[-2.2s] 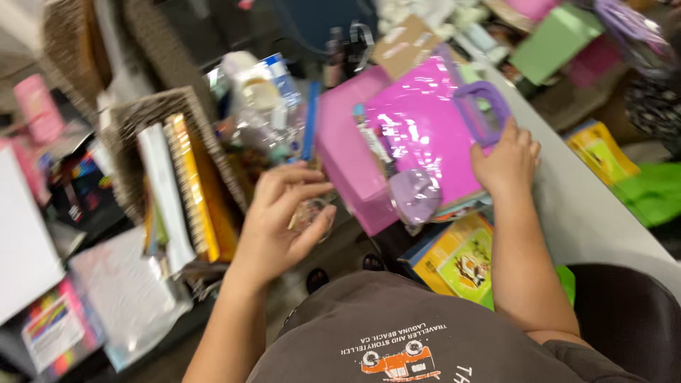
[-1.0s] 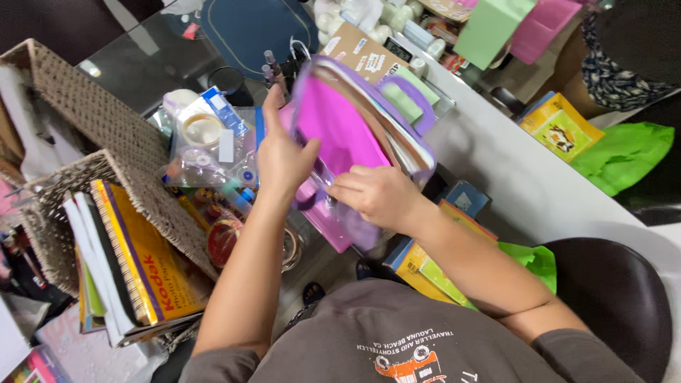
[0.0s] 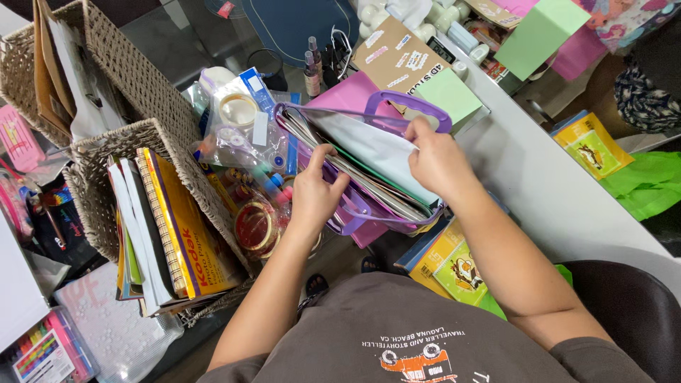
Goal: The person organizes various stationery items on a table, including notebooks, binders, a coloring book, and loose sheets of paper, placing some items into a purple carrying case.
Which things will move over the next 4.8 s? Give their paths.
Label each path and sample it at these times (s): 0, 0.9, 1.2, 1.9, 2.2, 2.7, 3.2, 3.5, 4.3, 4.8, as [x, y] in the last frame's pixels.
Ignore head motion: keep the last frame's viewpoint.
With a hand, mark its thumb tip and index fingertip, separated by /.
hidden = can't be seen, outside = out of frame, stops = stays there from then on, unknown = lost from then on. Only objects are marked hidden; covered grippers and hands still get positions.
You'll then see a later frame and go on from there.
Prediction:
clear carrying case with purple handles: [362, 165] [364, 171] [361, 179] [363, 171] [355, 178] [359, 179] [356, 176] [363, 152] [371, 141] [358, 149]
bundle of orange, green and white sheets: [372, 151] [377, 157] [367, 161] [373, 153] [363, 147] [357, 155] [375, 125] [541, 95] [537, 249] [471, 251]
left hand: [345, 173]/[333, 151] [340, 187]/[328, 164] [340, 186]/[327, 163] [341, 187]/[321, 154] [344, 183]/[305, 144] [345, 185]/[297, 147] [349, 176]/[312, 140] [354, 155]/[322, 113] [353, 163]/[336, 112] [352, 161]/[328, 117]
right hand: [413, 150]/[406, 136] [401, 155]/[387, 147] [369, 186]/[376, 163] [399, 160]/[380, 137] [396, 168]/[390, 135] [381, 192]/[388, 161] [404, 158]/[418, 152] [558, 108]/[585, 74] [512, 265]/[517, 263] [442, 260]/[466, 255]

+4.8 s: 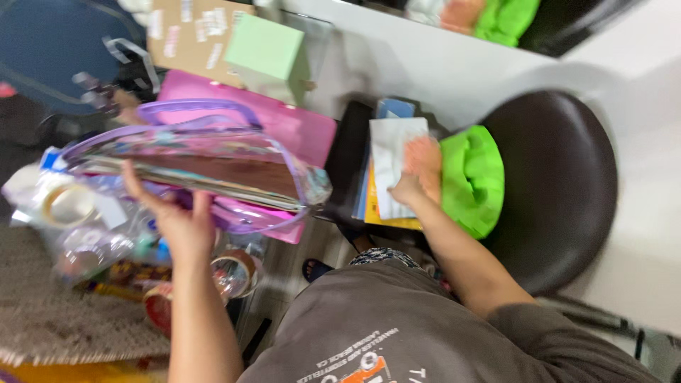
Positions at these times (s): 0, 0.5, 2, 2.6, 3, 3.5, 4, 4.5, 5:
clear carrying case with purple handles: [197, 172] [191, 189] [205, 187] [205, 149] [214, 144] [205, 151] [213, 175] [207, 191] [209, 174]
stack of brown, blue and white sheets: [202, 176] [169, 187] [240, 47] [430, 81] [486, 107] [414, 176] [389, 202] stops
cream paper pack with blue label: hidden hidden hidden hidden hidden hidden hidden [212, 187] [207, 149]
left hand: [204, 186]/[127, 169] [194, 197]/[125, 193] [202, 183]/[154, 168] [206, 164]/[161, 143] [213, 170]/[170, 147] [206, 176]/[163, 158] [205, 188]/[158, 187] [194, 196]/[153, 197] [191, 194]/[153, 189]
right hand: [385, 189]/[404, 168] [198, 212]/[174, 182] [307, 32]/[306, 17] [543, 54]/[533, 64] [525, 129]/[528, 104] [380, 200]/[394, 176] [339, 122]/[342, 118] [211, 185]/[224, 163] [216, 123]/[223, 120]

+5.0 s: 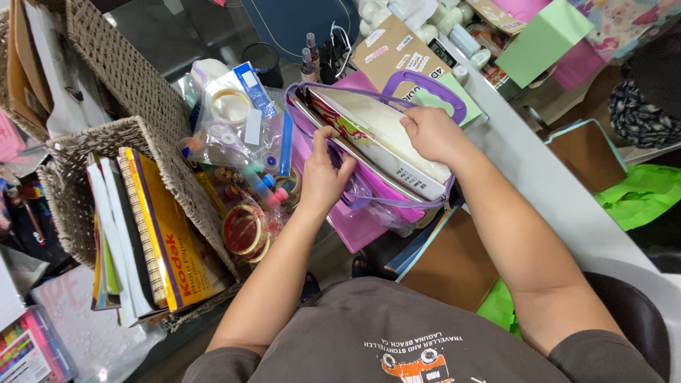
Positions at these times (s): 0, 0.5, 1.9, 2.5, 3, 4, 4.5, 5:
clear carrying case with purple handles: [370, 151] [363, 153] [388, 147] [421, 129] [420, 161] [343, 306] stops
cream paper pack with blue label: [378, 133] [364, 125] [619, 111] [595, 171] outside [326, 139] [526, 69] [395, 114]
colorful patterned paper pack: [346, 126] [350, 137] [581, 248] hidden hidden [235, 185] [301, 192] [279, 180]
white cut sheet with small drawing: hidden hidden [577, 206] hidden hidden [259, 342] [197, 284] [222, 234]
left hand: [351, 155]/[332, 132] [352, 153]/[332, 130] [361, 148]/[323, 102] [368, 138]/[337, 90] [371, 166]/[349, 124] [261, 175]/[271, 166] [259, 177]/[268, 169] [254, 168]/[265, 160]
right hand: [405, 121]/[406, 123] [382, 152]/[382, 134] [637, 187]/[647, 173] [614, 213]/[633, 216] [676, 173]/[678, 151] [388, 118]/[393, 104] [545, 107]/[535, 88] [387, 189]/[408, 162]

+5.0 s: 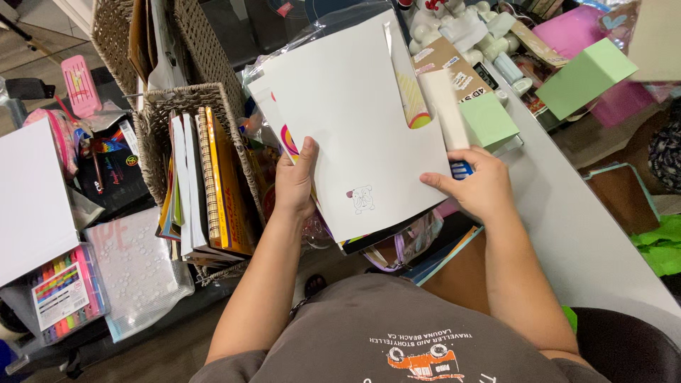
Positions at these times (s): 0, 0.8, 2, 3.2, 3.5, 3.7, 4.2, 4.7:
cream paper pack with blue label: [445, 112] [475, 24] [450, 47] [385, 140] [388, 129] [362, 97] [324, 133] [303, 134]
colorful patterned paper pack: [346, 144] [372, 180] [368, 183] [351, 234] [388, 201] stops
white cut sheet with small drawing: [351, 133] [439, 142] [300, 144] [319, 193] [339, 216] [339, 216] [339, 216] [372, 183]
small white paper scrap: hidden [490, 68] [492, 22] [431, 145] [442, 115] [427, 84] [367, 133] [370, 145]
left hand: [310, 141]/[319, 137] [297, 146]/[320, 158] [299, 162]/[300, 159] [316, 151]/[289, 130] [304, 152]/[309, 145] [299, 156]/[313, 150] [279, 157]/[305, 149] [286, 168]/[309, 146]
right hand: [427, 180]/[449, 159] [523, 71]/[531, 66] outside [440, 127]/[443, 125] [459, 96]/[456, 96] [450, 61]/[445, 63] [379, 107]/[380, 101] [383, 204]/[394, 171]

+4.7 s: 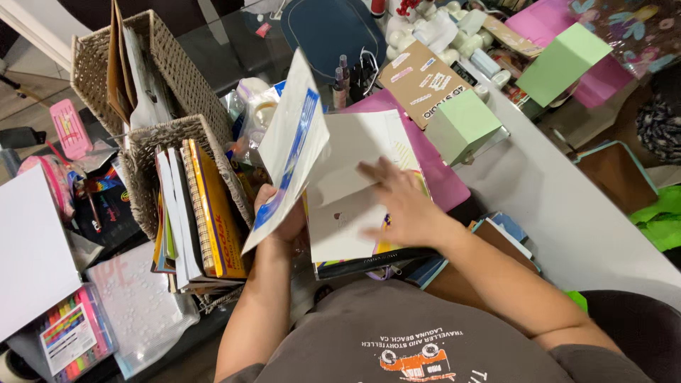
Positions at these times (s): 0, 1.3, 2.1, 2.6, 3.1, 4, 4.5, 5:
cream paper pack with blue label: [287, 154] [315, 158] [311, 159] [306, 160] [300, 140] [345, 166] [305, 179] [258, 195]
colorful patterned paper pack: [378, 229] [378, 229] [378, 229] [378, 229] [378, 229] [319, 338] [338, 335] [277, 361]
white cut sheet with small drawing: [351, 202] outside [295, 20] outside [329, 45] stops
small white paper scrap: [351, 160] hidden outside outside [333, 45] stops
left hand: [274, 189]/[295, 165] [287, 193]/[296, 195] [298, 197]/[306, 195] [297, 199]/[302, 194] [298, 187]/[300, 180] [250, 245]/[207, 179] [207, 258]/[164, 229] [209, 263]/[164, 227]
right hand: [373, 215]/[380, 180] outside [313, 4]/[312, 6] outside [301, 71]/[295, 79] [386, 191]/[373, 152] [349, 193]/[343, 170] [301, 222]/[293, 201]

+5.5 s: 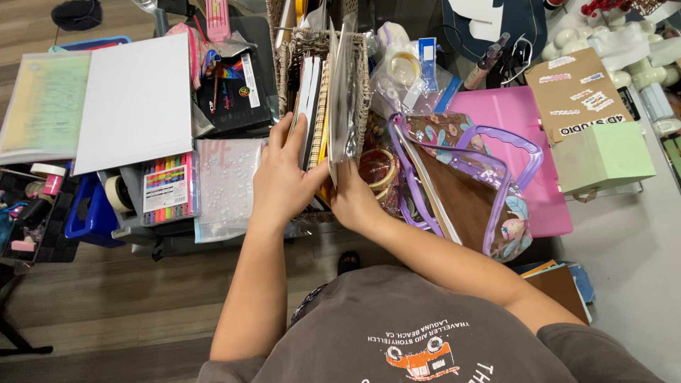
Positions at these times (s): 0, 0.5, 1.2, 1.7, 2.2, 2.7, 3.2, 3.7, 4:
clear carrying case with purple handles: [460, 186] [460, 186] [464, 192] [472, 193] [499, 186] [510, 173] [512, 180] [519, 171] [510, 194]
cream paper pack with blue label: [340, 106] [348, 119] [347, 147] stops
stack of notebooks with yellow Kodak pack: [312, 112] [323, 109] [316, 129] stops
clear zip bag with white card: hidden hidden hidden [582, 170] [582, 170] hidden hidden hidden outside
left hand: [327, 164]/[299, 120] [368, 183]/[346, 136] [435, 198]/[413, 199] [439, 201]/[435, 206] [463, 189]/[460, 189] [474, 172]/[461, 179] [481, 177]/[472, 181] [491, 171]/[481, 176] [500, 173]/[492, 177]
right hand: [336, 190]/[334, 156] [335, 232]/[330, 201] [440, 218]/[461, 182] [507, 196]/[502, 185] [528, 204]/[533, 169] [492, 203]/[505, 186] [481, 188]/[488, 176] [504, 178]/[500, 172] [646, 168]/[652, 166]

